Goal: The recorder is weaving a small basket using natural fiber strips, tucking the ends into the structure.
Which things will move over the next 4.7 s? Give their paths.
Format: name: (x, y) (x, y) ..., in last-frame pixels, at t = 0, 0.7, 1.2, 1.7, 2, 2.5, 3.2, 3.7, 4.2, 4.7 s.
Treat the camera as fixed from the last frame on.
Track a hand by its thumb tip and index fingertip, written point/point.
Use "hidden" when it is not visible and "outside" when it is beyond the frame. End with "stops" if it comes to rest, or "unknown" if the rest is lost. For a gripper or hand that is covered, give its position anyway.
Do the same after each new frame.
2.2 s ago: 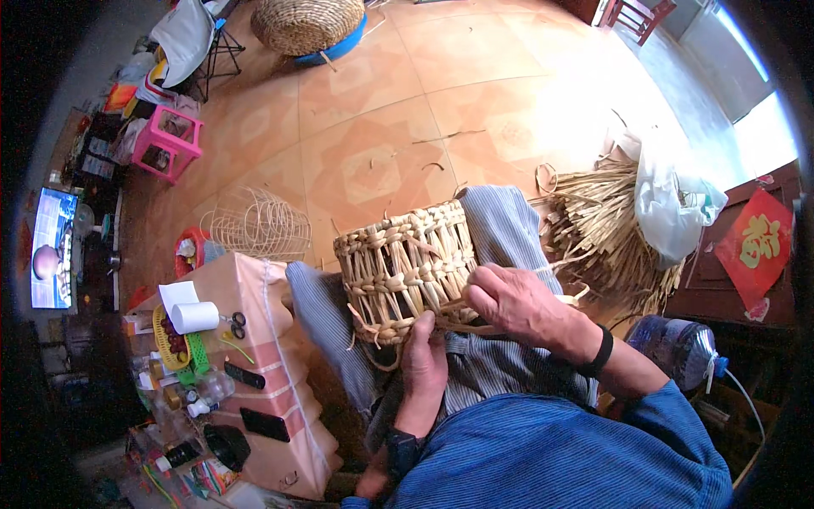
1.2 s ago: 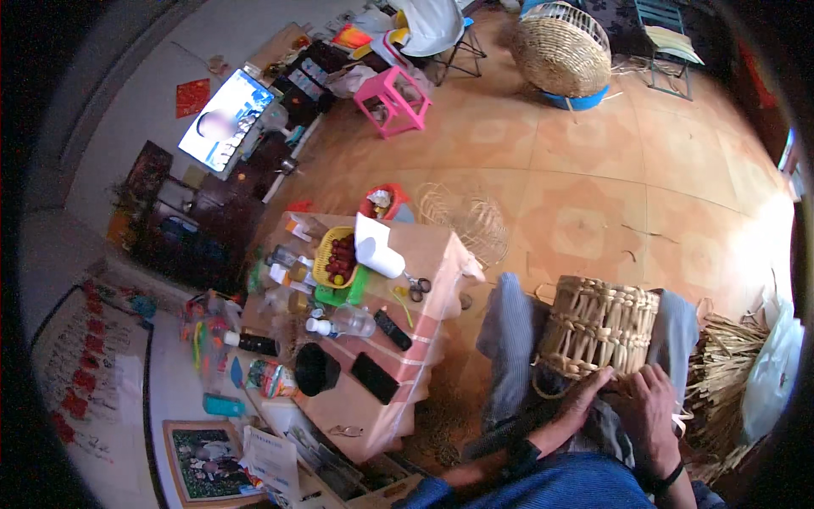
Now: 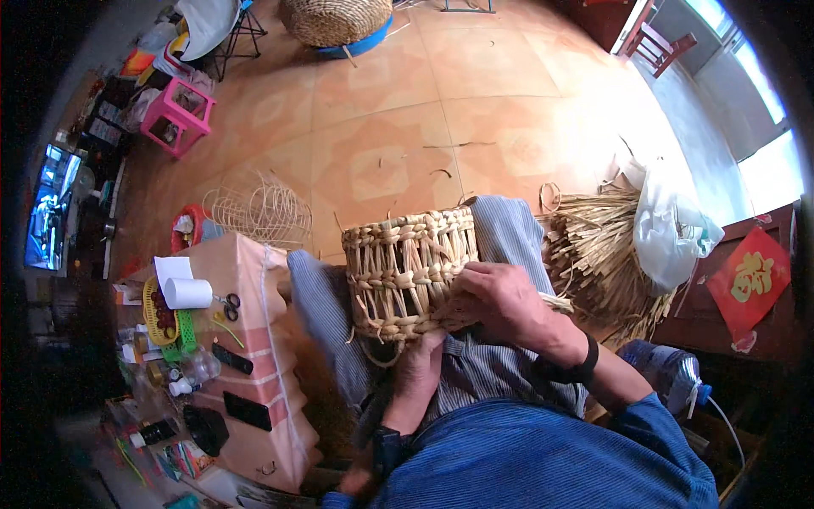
straw weaving strips: (555, 302) hidden hidden (550, 285) (546, 272) hidden hidden hidden hidden hidden
left hand: (440, 331)/(431, 304) (450, 304)/(455, 298) (459, 297)/(448, 285) unknown
right hand: (459, 306)/(466, 295) (462, 305)/(475, 292) (467, 284)/(472, 277) (471, 301)/(481, 291) (475, 309)/(480, 295) (481, 284)/(489, 276) (474, 289)/(483, 286) (470, 296)/(478, 290) (475, 300)/(467, 290) (470, 305)/(474, 302)

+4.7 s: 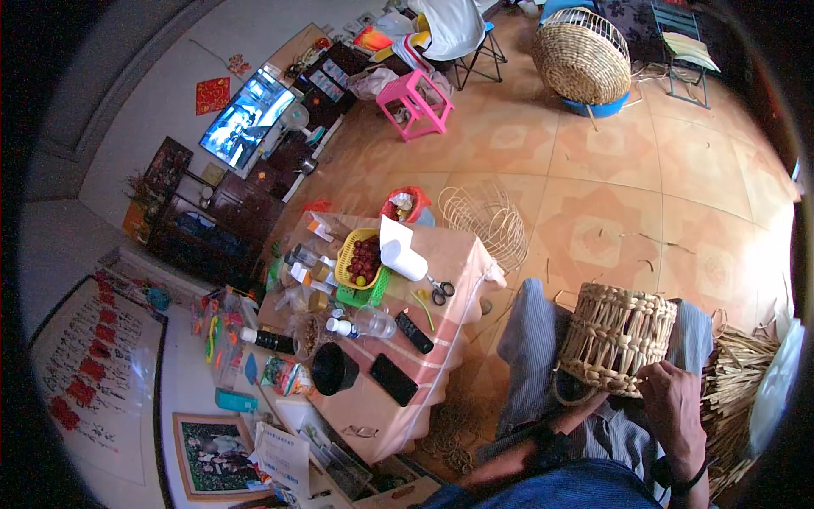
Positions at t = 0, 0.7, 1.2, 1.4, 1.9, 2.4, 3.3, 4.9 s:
small woven straw basket: (617, 338) (609, 340) (601, 341) (597, 340) (613, 335) stops
straw weaving strips: hidden hidden (645, 406) (639, 406) (641, 393) (687, 424) hidden hidden
left hand: (605, 395)/(605, 371) (563, 367)/(587, 361) (607, 408)/(612, 391) (592, 398)/(596, 392) (583, 412)/(593, 384) (614, 373)/(610, 354) (624, 378)/(626, 363) (615, 399)/(625, 380)
right hand: (644, 384)/(648, 383) (651, 364)/(655, 361) (695, 334)/(683, 335) (678, 360)/(677, 357) (647, 383)/(651, 379) (635, 379)/(645, 370) (635, 389)/(648, 378) (635, 392)/(643, 380)

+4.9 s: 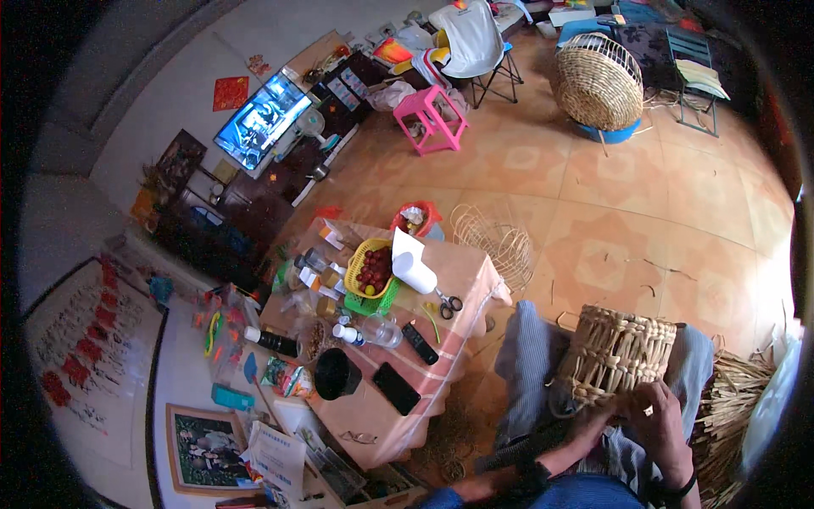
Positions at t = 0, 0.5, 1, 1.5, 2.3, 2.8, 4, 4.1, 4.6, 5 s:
straw weaving strips: hidden hidden hidden hidden (633, 417) (636, 425) (623, 420) (621, 422) (670, 420) (668, 418)
left hand: (610, 418)/(621, 400) (608, 417)/(619, 402) (613, 415)/(621, 401) (616, 408)/(622, 405) (615, 400)/(622, 402) (602, 397)/(608, 398) (599, 401)/(599, 374) (602, 400)/(600, 372) (599, 415)/(599, 386) (600, 412)/(605, 387)
right hand: (630, 410)/(639, 399) (626, 407)/(633, 396) (626, 409)/(634, 404) (630, 412)/(641, 412) (624, 471)/(637, 459) (701, 418)/(708, 419) (628, 413)/(639, 407) (632, 408)/(640, 400) (613, 427)/(630, 416) (615, 424)/(629, 419)

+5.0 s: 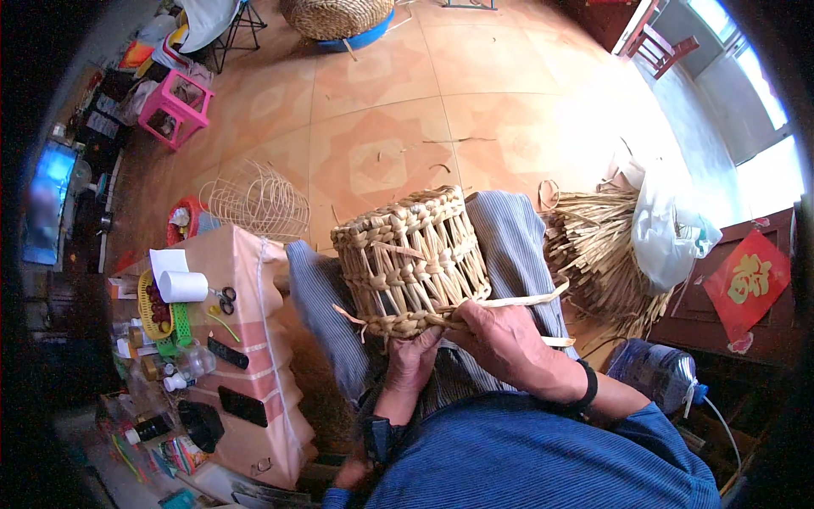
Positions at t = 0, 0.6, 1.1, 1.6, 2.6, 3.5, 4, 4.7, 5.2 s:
small woven straw basket: (410, 262) (402, 262) (420, 258) stops
straw weaving strips: (519, 300) (548, 285) (532, 263) (529, 264) (534, 276) hidden hidden hidden hidden
left hand: (432, 326)/(423, 297) (436, 315)/(427, 288) (459, 302)/(453, 288) (457, 303)/(451, 287) (458, 309)/(453, 287) (441, 292)/(455, 275) (441, 292)/(454, 275) (442, 295)/(451, 276) (439, 299)/(446, 280)
right hand: (455, 335)/(469, 322) (452, 302)/(460, 292) (457, 295)/(445, 274) (455, 293)/(460, 285) (458, 296)/(461, 287) (466, 274)/(472, 270) (460, 278)/(467, 271) (459, 299)/(473, 284) (467, 285)/(476, 282)

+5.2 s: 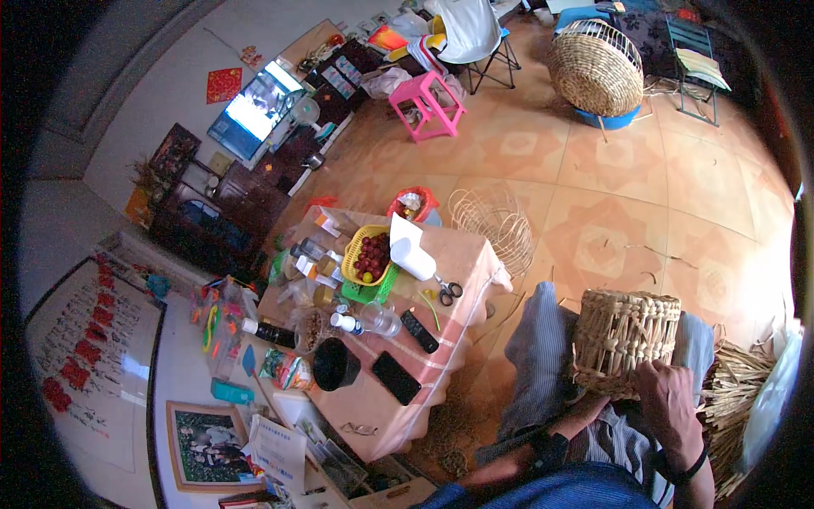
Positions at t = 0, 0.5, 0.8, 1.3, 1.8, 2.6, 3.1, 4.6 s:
straw weaving strips: hidden hidden hidden hidden hidden (635, 393) (699, 429) hidden
left hand: (613, 385)/(624, 373) (613, 388)/(623, 374) (615, 389)/(623, 374) (612, 390)/(621, 374) (612, 394)/(620, 377) (602, 400)/(604, 370) (616, 382)/(610, 362) (623, 378)/(624, 376)

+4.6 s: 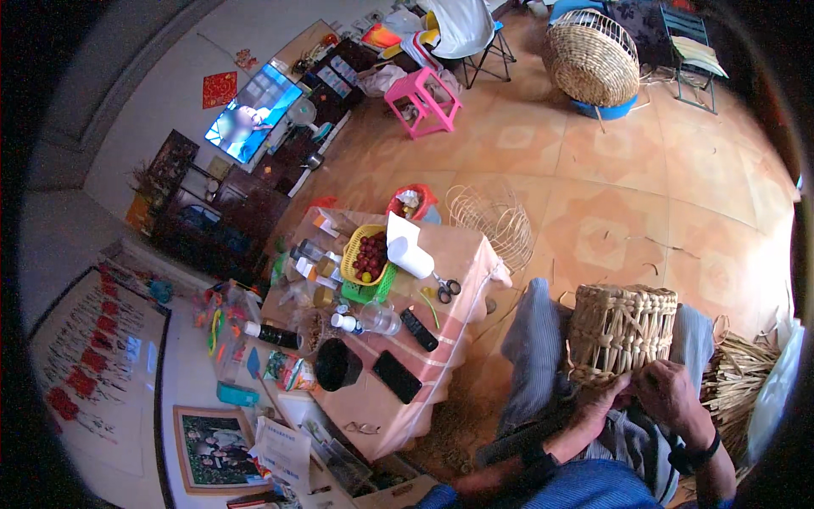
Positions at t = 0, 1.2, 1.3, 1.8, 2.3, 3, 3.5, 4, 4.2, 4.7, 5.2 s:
straw weaving strips: hidden (653, 406) (648, 391) (661, 408) (671, 400) (696, 391) (697, 392) (699, 394) (701, 385) hidden hidden
left hand: (624, 373)/(625, 370) (590, 363)/(614, 367) (593, 364)/(615, 365) (599, 401)/(601, 367) (615, 395)/(611, 355) (615, 403)/(623, 389) (631, 379)/(635, 360) (630, 381)/(632, 364) (624, 399)/(629, 379) (630, 391)/(633, 375) (625, 392)/(630, 378)
right hand: (640, 390)/(647, 384) (655, 398)/(667, 390) (651, 402)/(655, 393) (662, 449)/(674, 436) (740, 391)/(744, 399) (645, 408)/(646, 390) (649, 373)/(654, 364) (650, 360)/(653, 363) (648, 366)/(655, 360) (650, 378)/(656, 369) (657, 378)/(662, 375)

